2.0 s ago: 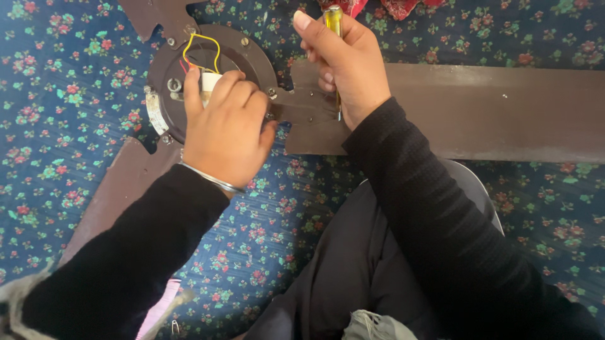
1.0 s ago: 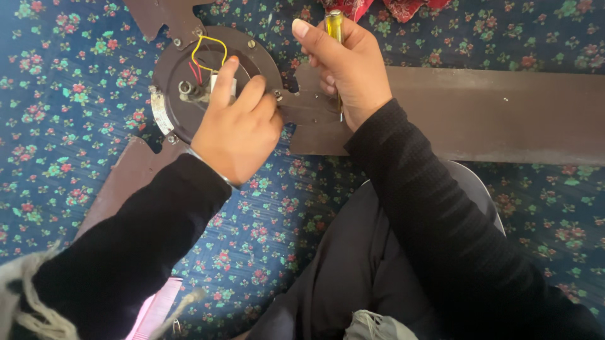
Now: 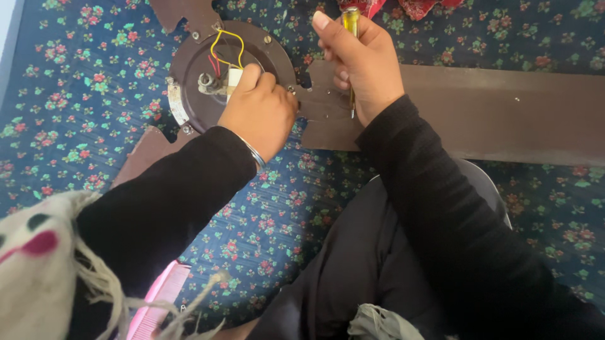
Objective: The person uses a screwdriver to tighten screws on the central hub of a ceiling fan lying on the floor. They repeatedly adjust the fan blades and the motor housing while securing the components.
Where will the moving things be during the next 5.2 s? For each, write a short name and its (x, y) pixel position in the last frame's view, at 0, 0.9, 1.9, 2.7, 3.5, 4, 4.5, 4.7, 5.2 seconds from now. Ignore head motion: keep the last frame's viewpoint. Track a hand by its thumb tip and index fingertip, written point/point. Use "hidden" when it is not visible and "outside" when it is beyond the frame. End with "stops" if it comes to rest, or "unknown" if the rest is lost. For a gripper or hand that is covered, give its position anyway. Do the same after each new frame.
left hand: (286, 109)/(276, 110) (281, 109)/(271, 105) (289, 107)/(284, 107) (298, 109)/(273, 111) (277, 115)/(276, 112) (285, 115)/(280, 108) (280, 117)/(279, 112) (277, 116)/(277, 114) (275, 120)/(277, 116)

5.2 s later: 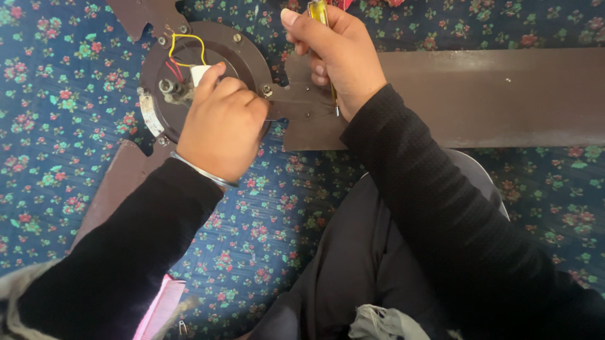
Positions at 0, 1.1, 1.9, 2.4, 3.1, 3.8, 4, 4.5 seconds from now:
left hand: (255, 121)/(257, 116) (266, 127)/(263, 108) (261, 118)/(261, 113) (264, 111)/(260, 111) (257, 124)/(260, 112) (271, 117)/(262, 112) (261, 116)/(254, 113) (267, 112)/(259, 113)

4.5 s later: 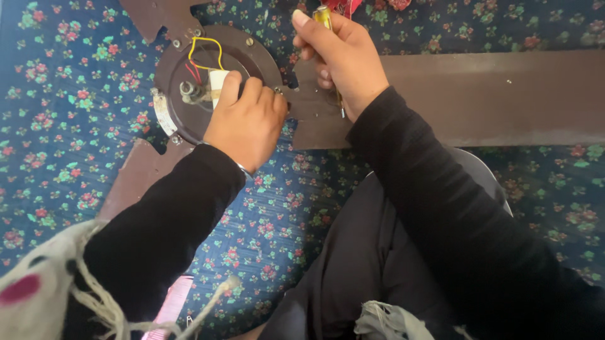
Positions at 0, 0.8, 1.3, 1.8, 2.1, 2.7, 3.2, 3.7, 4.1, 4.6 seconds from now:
yellow-handled screwdriver: (332, 59) (334, 69) outside hidden hidden hidden outside outside outside outside
left hand: (278, 112)/(269, 113) (262, 118)/(254, 114) outside unknown
right hand: (302, 19)/(307, 45) (304, 34)/(300, 49) unknown

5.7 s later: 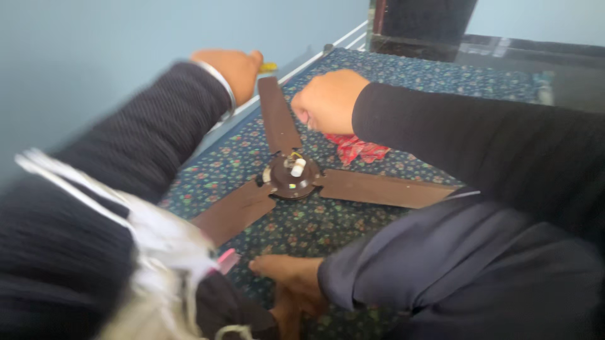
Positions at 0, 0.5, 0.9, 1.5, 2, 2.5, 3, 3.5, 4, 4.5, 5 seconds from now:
yellow-handled screwdriver: (261, 68) (266, 75) (287, 116) (284, 122) (290, 125) (293, 128) (296, 127) (295, 117) (285, 120) stops
brown three-blade ceiling fan: (293, 176) (293, 176) (293, 176) (293, 176) (293, 176) (293, 176) (295, 170) (288, 154) (297, 144) (295, 139) (294, 133)
left hand: (246, 75)/(246, 67) (266, 88)/(279, 79) (288, 125)/(296, 118) (291, 126)/(291, 123) (299, 132)/(298, 126) (302, 134)/(302, 130) (306, 131)/(304, 130) (306, 120)/(302, 125) (298, 126)/(294, 125) stops
right hand: (313, 123)/(307, 118) (292, 93)/(291, 92) (317, 126)/(315, 127) (316, 160)/(315, 162) (316, 154)/(319, 155) (316, 161)/(313, 154) (324, 178)/(318, 157) (326, 176)/(318, 149) (322, 166)/(319, 155) (330, 179)/(329, 169) (330, 179)/(329, 176)

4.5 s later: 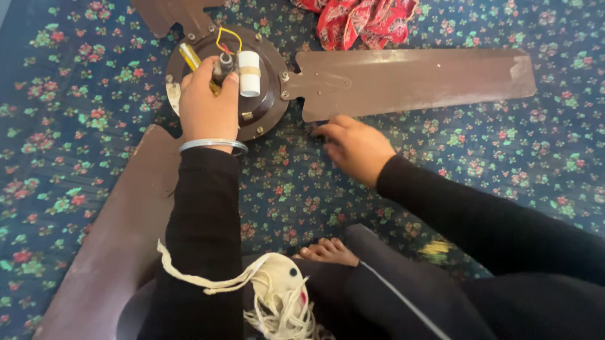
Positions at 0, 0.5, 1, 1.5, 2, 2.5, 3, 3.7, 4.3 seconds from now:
small metal screw: hidden (320, 143) (282, 90) (281, 96) stops
right hand: (331, 152)/(320, 135) (326, 148)/(322, 141) (291, 88)/(287, 87) (288, 90)/(288, 88) (291, 94)/(293, 93) (282, 91)/(285, 90) (287, 90)/(289, 85) (291, 94)/(285, 90) (286, 98)/(289, 89)

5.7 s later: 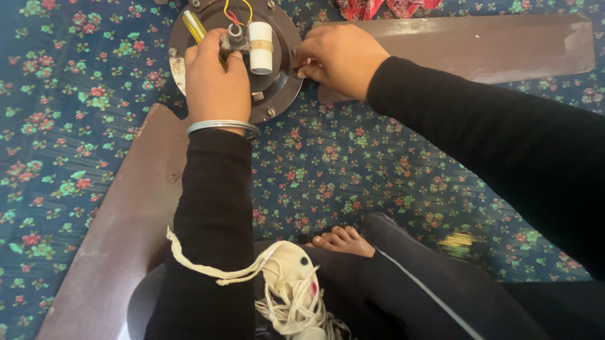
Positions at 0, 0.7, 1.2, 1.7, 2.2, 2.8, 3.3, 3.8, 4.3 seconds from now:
yellow-handled screwdriver: (199, 33) (199, 34) (198, 32) outside (307, 9) (353, 37) (325, 48) (318, 29) (322, 56)
left hand: (236, 54)/(225, 34) (238, 56)/(224, 34) (238, 56)/(224, 34) (217, 44)/outside (288, 44)/(276, 17) (302, 116)/(301, 63) (288, 106)/(286, 62) (293, 115)/(293, 77) (293, 118)/(291, 77)
right hand: (303, 73)/(302, 64) (298, 74)/(302, 64) (298, 74)/(302, 64) (316, 33)/(310, 7) outside (359, 15)/(357, 23) (335, 47)/(331, 44) (336, 33)/(324, 26) (337, 54)/(335, 61)

